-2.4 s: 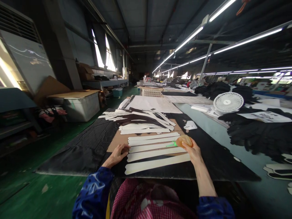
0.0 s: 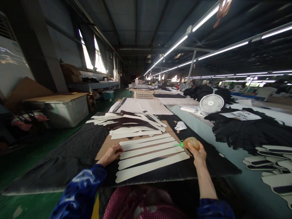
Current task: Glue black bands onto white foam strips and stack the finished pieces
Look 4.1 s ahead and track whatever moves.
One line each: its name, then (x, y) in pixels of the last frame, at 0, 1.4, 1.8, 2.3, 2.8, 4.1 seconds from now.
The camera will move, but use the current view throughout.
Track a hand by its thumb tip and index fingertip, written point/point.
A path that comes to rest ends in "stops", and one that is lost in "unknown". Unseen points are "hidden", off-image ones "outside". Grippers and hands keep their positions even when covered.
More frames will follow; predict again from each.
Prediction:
amber glue bottle with green nozzle: (191, 144) (138, 140) (139, 141) (139, 141) (148, 139) (164, 138)
right hand: (188, 142)/(194, 140) (137, 139)/(141, 136) (137, 140)/(141, 137) (137, 141)/(141, 137) (146, 139)/(150, 135) (162, 138)/(167, 134)

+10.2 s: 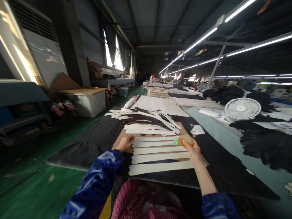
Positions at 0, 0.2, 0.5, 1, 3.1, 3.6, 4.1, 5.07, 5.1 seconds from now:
amber glue bottle with green nozzle: (185, 141) (178, 139) (167, 133) (153, 132) (163, 132) (157, 132) (164, 132) (167, 133) (167, 133)
right hand: (183, 140)/(188, 136) (175, 139)/(180, 135) (166, 132)/(168, 131) (152, 130)/(155, 129) (161, 131)/(166, 129) (155, 132)/(160, 128) (163, 133)/(168, 128) (166, 133)/(171, 129) (166, 133)/(171, 129)

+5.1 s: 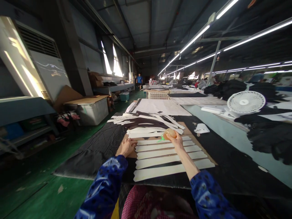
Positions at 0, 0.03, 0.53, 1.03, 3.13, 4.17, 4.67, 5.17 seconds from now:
amber glue bottle with green nozzle: (169, 134) (170, 134) (177, 135) (182, 136) (205, 134) (194, 135) (179, 135) (165, 135)
right hand: (168, 134)/(173, 130) (168, 134)/(173, 130) (175, 135)/(180, 131) (180, 135)/(186, 132) (202, 134)/(211, 132) (191, 135)/(198, 132) unknown

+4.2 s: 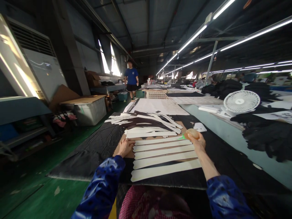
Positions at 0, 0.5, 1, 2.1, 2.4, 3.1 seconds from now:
amber glue bottle with green nozzle: (191, 134) (177, 135) (163, 135) (154, 136) (160, 135) (175, 134)

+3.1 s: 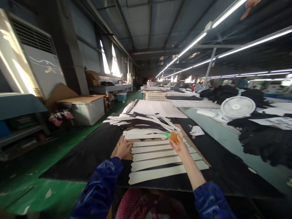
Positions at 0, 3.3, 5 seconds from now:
amber glue bottle with green nozzle: (174, 137) (206, 144) (206, 144)
left hand: (131, 144)/(134, 144) (130, 144)/(132, 142) (161, 165)/(168, 166)
right hand: (177, 134)/(175, 135) (191, 138)/(190, 135) (204, 190)/(199, 185)

